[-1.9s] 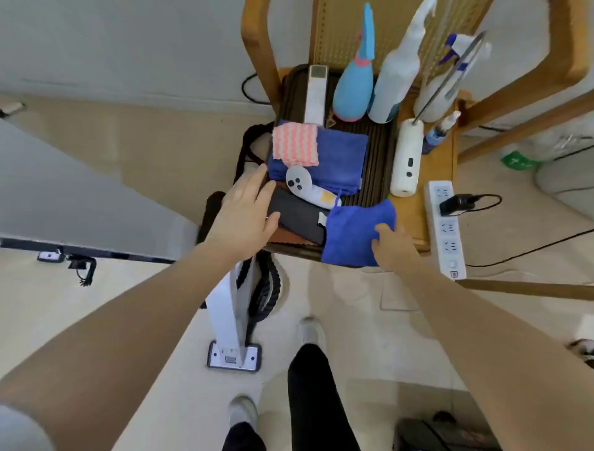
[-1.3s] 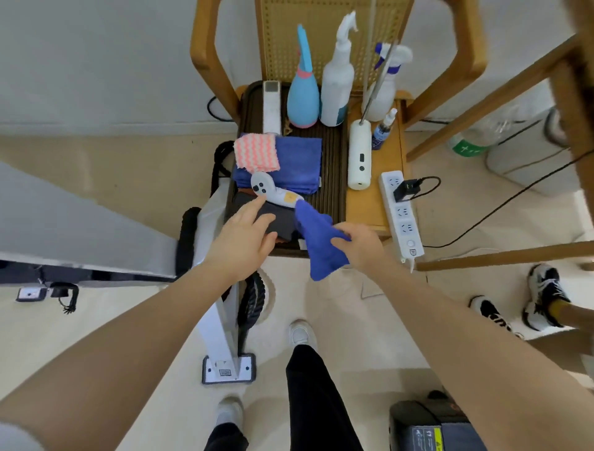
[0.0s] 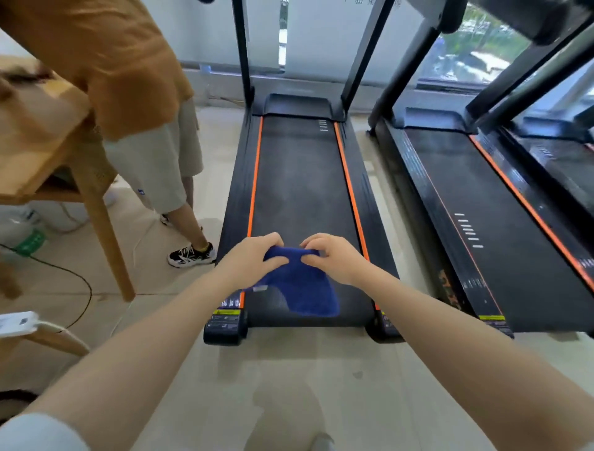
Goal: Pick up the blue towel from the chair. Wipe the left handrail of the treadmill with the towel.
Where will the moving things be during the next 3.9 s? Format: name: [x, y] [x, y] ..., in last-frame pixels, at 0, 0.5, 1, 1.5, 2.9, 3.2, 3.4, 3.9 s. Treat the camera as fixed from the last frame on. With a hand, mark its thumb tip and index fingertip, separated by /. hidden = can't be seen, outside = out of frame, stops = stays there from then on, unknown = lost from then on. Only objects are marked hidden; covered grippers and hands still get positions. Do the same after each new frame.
small bright blue towel: [301, 281] [323, 193] [310, 130] [307, 66] outside outside outside outside
left hand: [287, 255]/[279, 255] [307, 153]/[307, 157] [304, 103]/[306, 104] [303, 53]/[304, 59] unknown
right hand: [302, 255]/[300, 259] [338, 189]/[335, 197] [326, 117]/[323, 121] [309, 53]/[303, 58] outside outside outside outside

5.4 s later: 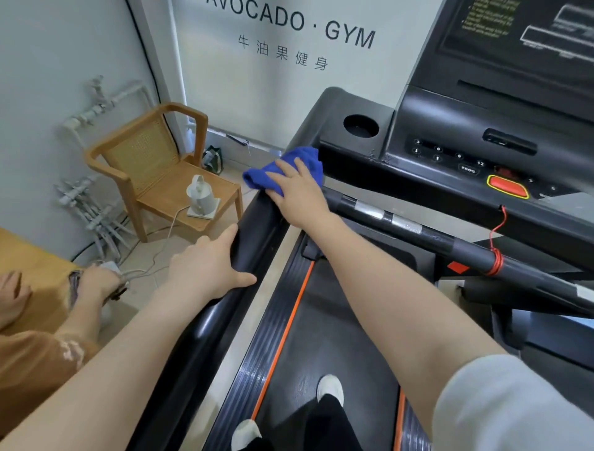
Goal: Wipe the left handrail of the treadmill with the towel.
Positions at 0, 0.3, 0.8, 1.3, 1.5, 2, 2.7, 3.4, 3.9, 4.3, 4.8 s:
small bright blue towel: [290, 170] [280, 175] [317, 124] [321, 118] [318, 131] [334, 117] [370, 102] [361, 131] [362, 127] [352, 126] [369, 106]
left hand: [259, 274]/[235, 217] [277, 229]/[245, 222] [302, 189]/[278, 161] [301, 185]/[279, 160] [301, 187]/[281, 163] [316, 157]/[314, 123] [309, 153]/[312, 119] [312, 153]/[314, 122] [312, 153]/[314, 120] [314, 151]/[312, 119] [312, 151]/[309, 119]
right hand: [268, 188]/[266, 170] [263, 199]/[249, 181] [302, 130]/[293, 124] [312, 132]/[298, 125] [309, 151]/[295, 136] [328, 120]/[310, 106] [375, 115]/[357, 107] [360, 138]/[336, 121] [357, 130]/[342, 119] [343, 124]/[323, 110] [376, 106]/[363, 100]

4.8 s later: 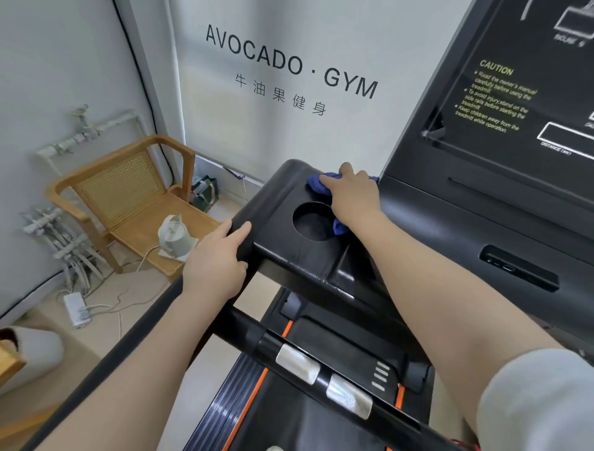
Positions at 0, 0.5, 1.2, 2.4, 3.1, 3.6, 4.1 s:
small bright blue towel: [334, 191] [289, 256] [336, 267] [227, 255] [219, 286] [200, 333] [164, 322]
left hand: [242, 254]/[244, 211] [241, 255]/[246, 213] [246, 257]/[242, 214] [171, 312]/[171, 265] [171, 323]/[173, 279] [137, 326]/[156, 290] [81, 437]/[83, 383]
right hand: [342, 193]/[328, 182] [267, 291]/[269, 260] [339, 304]/[310, 276] [230, 268]/[230, 241] [201, 284]/[201, 250] [166, 355]/[159, 319] [164, 340]/[147, 319]

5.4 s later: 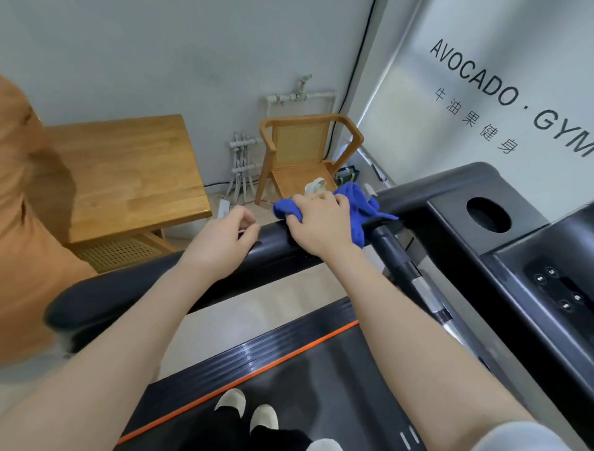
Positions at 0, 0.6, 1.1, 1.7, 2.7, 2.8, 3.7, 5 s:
small bright blue towel: [345, 209] [299, 244] [114, 329] [196, 302] [330, 252] [353, 242] [195, 316] [178, 324]
left hand: [258, 223]/[258, 218] [118, 274]/[136, 253] [112, 291]/[132, 263] [158, 286]/[176, 263] [257, 269]/[280, 236] [257, 268]/[279, 235] [144, 296]/[174, 275] [122, 303]/[158, 284]
right hand: [293, 207]/[298, 210] [276, 230]/[302, 214] [92, 312]/[145, 296] [228, 270]/[268, 267] [318, 250]/[350, 241] [341, 245]/[367, 233] [204, 310]/[225, 288] [182, 323]/[219, 302]

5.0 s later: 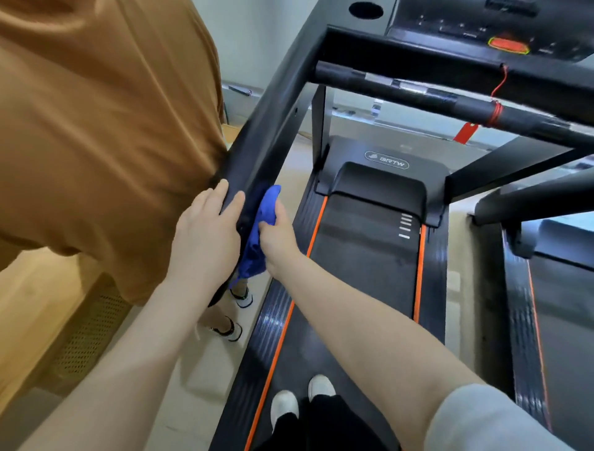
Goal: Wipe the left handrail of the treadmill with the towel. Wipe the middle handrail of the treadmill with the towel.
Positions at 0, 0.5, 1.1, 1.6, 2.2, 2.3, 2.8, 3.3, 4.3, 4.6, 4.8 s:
small bright blue towel: [258, 234] [262, 229] [307, 131] [307, 170] [391, 75] [378, 85] [361, 86] [431, 104] [441, 106] [393, 89] [369, 82]
left hand: [222, 228]/[232, 195] [264, 165]/[273, 133] [292, 112]/[293, 76] [291, 110]/[291, 78] [326, 77]/[331, 53] [324, 75]/[329, 62] [331, 75]/[329, 65] [372, 82]/[366, 73] [371, 84]/[366, 74] [365, 80]/[364, 70] [327, 65]/[336, 54]
right hand: [262, 227]/[269, 197] [268, 216]/[271, 189] [312, 118]/[308, 103] [317, 159]/[302, 145] [366, 89]/[365, 62] [353, 98]/[360, 73] [340, 74]/[350, 70] [428, 83]/[437, 100] [445, 81]/[446, 99] [376, 70]/[381, 86] [342, 64]/[350, 76]

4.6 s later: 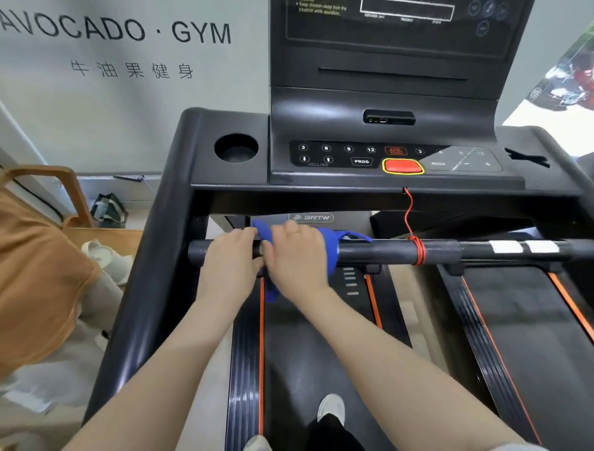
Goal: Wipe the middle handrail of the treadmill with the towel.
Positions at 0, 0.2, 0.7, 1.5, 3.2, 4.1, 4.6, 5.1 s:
small bright blue towel: [297, 251] [266, 246] [358, 256] [261, 244] [276, 280] [408, 249] [389, 239] [483, 233]
left hand: [260, 250]/[254, 233] [201, 249]/[211, 227] [261, 252]/[250, 203] [200, 236]/[209, 206] [251, 251]/[242, 233] [383, 245]/[377, 234] [375, 247]/[375, 232] [407, 253]/[403, 228]
right hand: [270, 237]/[282, 246] [222, 239]/[239, 241] [355, 243]/[361, 240] [225, 249]/[235, 245] [265, 295]/[281, 284] [420, 243]/[405, 229] [392, 215]/[395, 225] [453, 246]/[445, 233]

